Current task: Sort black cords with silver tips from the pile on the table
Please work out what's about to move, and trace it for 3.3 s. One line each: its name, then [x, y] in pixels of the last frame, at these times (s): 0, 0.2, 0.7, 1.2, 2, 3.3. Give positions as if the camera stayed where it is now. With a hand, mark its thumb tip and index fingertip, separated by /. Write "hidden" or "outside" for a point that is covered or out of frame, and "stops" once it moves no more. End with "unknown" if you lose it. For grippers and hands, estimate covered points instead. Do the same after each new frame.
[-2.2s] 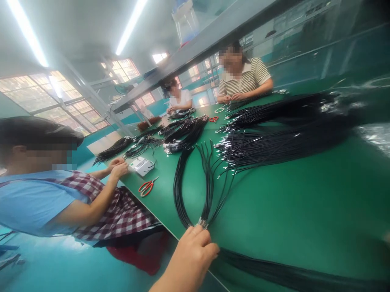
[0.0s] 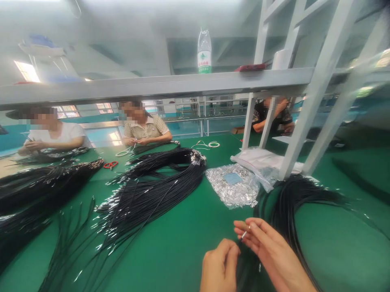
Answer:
black cord with silver tips: [239, 241] [241, 242] [236, 243] [229, 245] [225, 232] [226, 233]
small silver clasp: [249, 227] [247, 230] [240, 234] hidden hidden hidden
left hand: [235, 246]/[240, 263] [235, 247]/[242, 264] [233, 246]/[242, 259] [231, 244]/[234, 239] [222, 237]/[229, 251] [225, 237]/[230, 243]
right hand: [251, 222]/[246, 223] [250, 226]/[244, 222] [241, 232]/[238, 229] [232, 240]/[228, 235] [240, 206]/[241, 206] [240, 217]/[238, 215]

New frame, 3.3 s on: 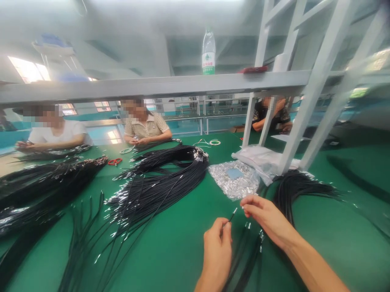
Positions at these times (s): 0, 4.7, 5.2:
black cord with silver tips: [230, 219] outside hidden
left hand: [229, 222]/[234, 228] outside unknown
right hand: [243, 205]/[241, 203] outside [211, 268]/[211, 272]

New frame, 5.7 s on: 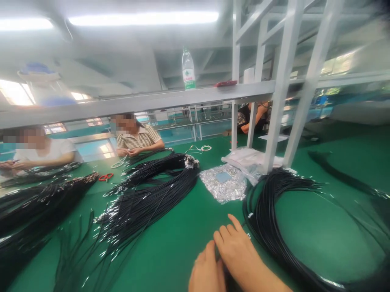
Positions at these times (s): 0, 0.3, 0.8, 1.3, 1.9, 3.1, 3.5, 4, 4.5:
black cord with silver tips: hidden [216, 229] [223, 236] [211, 228] [210, 228] [221, 236] [220, 237] [216, 230] [214, 231]
left hand: [212, 251]/[217, 246] [213, 238]/[218, 250] [221, 244]/[225, 254] [209, 235]/[218, 245] [208, 235]/[216, 246] [218, 245]/[226, 257] [217, 245]/[225, 254] [213, 238]/[220, 237] [216, 241]/[218, 242]
right hand: [220, 238]/[218, 243] [236, 212]/[234, 210] [215, 216]/[215, 225] [244, 199]/[243, 200] [238, 203]/[236, 203] [224, 211]/[226, 211] [219, 220]/[220, 210] [248, 194]/[244, 196] [243, 197]/[240, 197]

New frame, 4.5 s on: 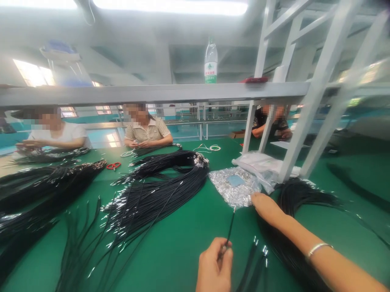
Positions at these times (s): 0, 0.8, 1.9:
black cord with silver tips: [229, 235] [237, 237] [240, 249]
left hand: [233, 247]/[233, 248] [232, 248]/[238, 259] [236, 256]/[243, 263]
right hand: [257, 201]/[253, 201] [250, 205]/[247, 210] [244, 230]/[245, 227]

